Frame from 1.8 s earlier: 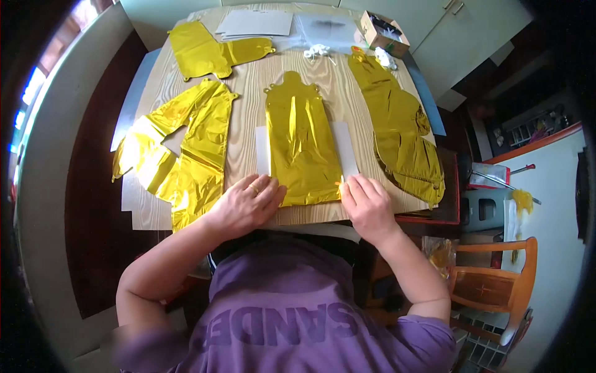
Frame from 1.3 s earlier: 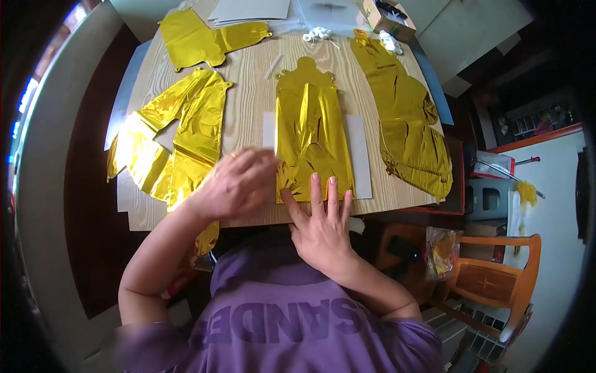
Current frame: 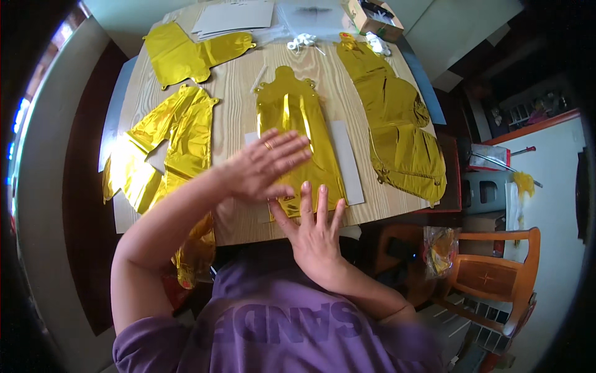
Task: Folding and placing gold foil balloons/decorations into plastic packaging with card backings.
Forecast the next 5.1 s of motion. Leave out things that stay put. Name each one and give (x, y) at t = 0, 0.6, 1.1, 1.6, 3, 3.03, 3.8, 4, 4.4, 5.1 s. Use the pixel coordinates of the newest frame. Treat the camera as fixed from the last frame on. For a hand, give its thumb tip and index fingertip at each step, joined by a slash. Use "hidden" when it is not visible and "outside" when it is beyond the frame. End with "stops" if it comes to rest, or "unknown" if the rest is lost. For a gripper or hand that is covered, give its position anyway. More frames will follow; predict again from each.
gold foil balloon: (303, 160) (298, 165) (309, 154) (299, 163) (296, 171) (297, 172) (311, 207) (308, 224) (290, 240) (296, 248)
grey cardboard backing card: (346, 161) (346, 161) (346, 161) (346, 161) (350, 185) (350, 185) (362, 228) (365, 244) (344, 276) (350, 293)
left hand: (292, 192)/(308, 151) (311, 154)/(327, 120) (310, 183)/(305, 134) (309, 241)/(307, 195) (297, 244)/(289, 195) (297, 244)/(289, 196) (292, 278)/(289, 226) (245, 247)/(214, 190) (265, 251)/(252, 213) (259, 249)/(237, 199)
right hand: (297, 227)/(276, 199) (291, 226)/(271, 199) (316, 219)/(302, 185) (336, 151)/(342, 130) (311, 241)/(318, 196) (311, 242)/(320, 198) (348, 240)/(341, 228) (350, 260)/(343, 245) (340, 269)/(335, 235) (337, 263)/(357, 203)

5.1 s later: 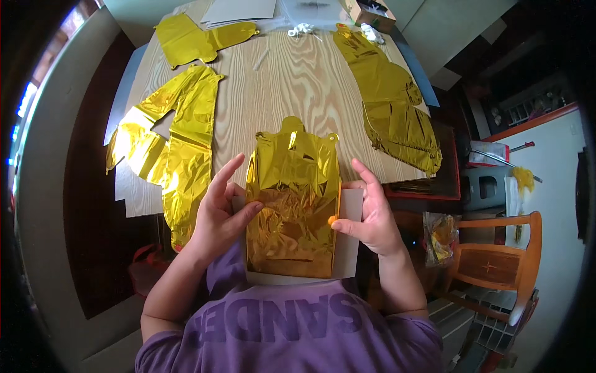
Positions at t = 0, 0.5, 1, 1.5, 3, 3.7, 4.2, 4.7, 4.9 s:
gold foil balloon: (293, 203) (289, 202) (286, 204) (285, 215) (263, 216) (279, 199) (338, 180) (309, 173) (306, 175)
grey cardboard backing card: (349, 233) (346, 233) (339, 234) (336, 231) (310, 198) (329, 169) (292, 193) (355, 170) (351, 171)
left hand: (256, 207)/(238, 155) (251, 204)/(252, 165) (254, 202)/(260, 183) (251, 215)/(243, 187) (259, 190)/(252, 179) (266, 152)/(266, 141) (240, 160)/(317, 169) (255, 220)/(247, 199) (269, 217)/(263, 180)
right hand: (335, 219)/(353, 162) (334, 204)/(336, 167) (331, 206)/(324, 182) (327, 204)/(321, 190) (310, 231)/(337, 201) (337, 211)/(350, 185) (374, 204)/(382, 182) (351, 198)/(361, 188) (350, 201)/(355, 194)

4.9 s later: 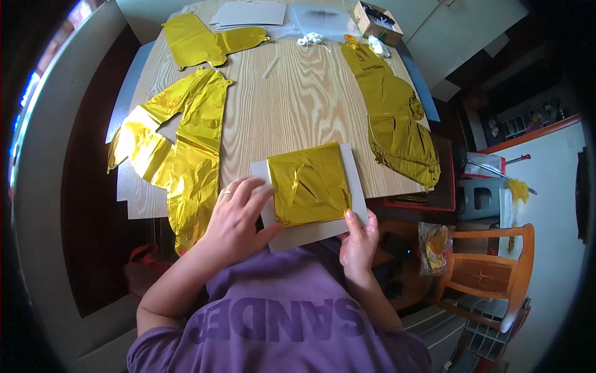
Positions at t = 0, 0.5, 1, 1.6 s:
left hand: (275, 226)/(270, 189) (313, 156)/(321, 125) (310, 150)/(306, 142) (306, 148)/(300, 144)
right hand: (351, 212)/(356, 205) (355, 205)/(355, 202) (362, 205)/(357, 198) (336, 215)/(328, 206)

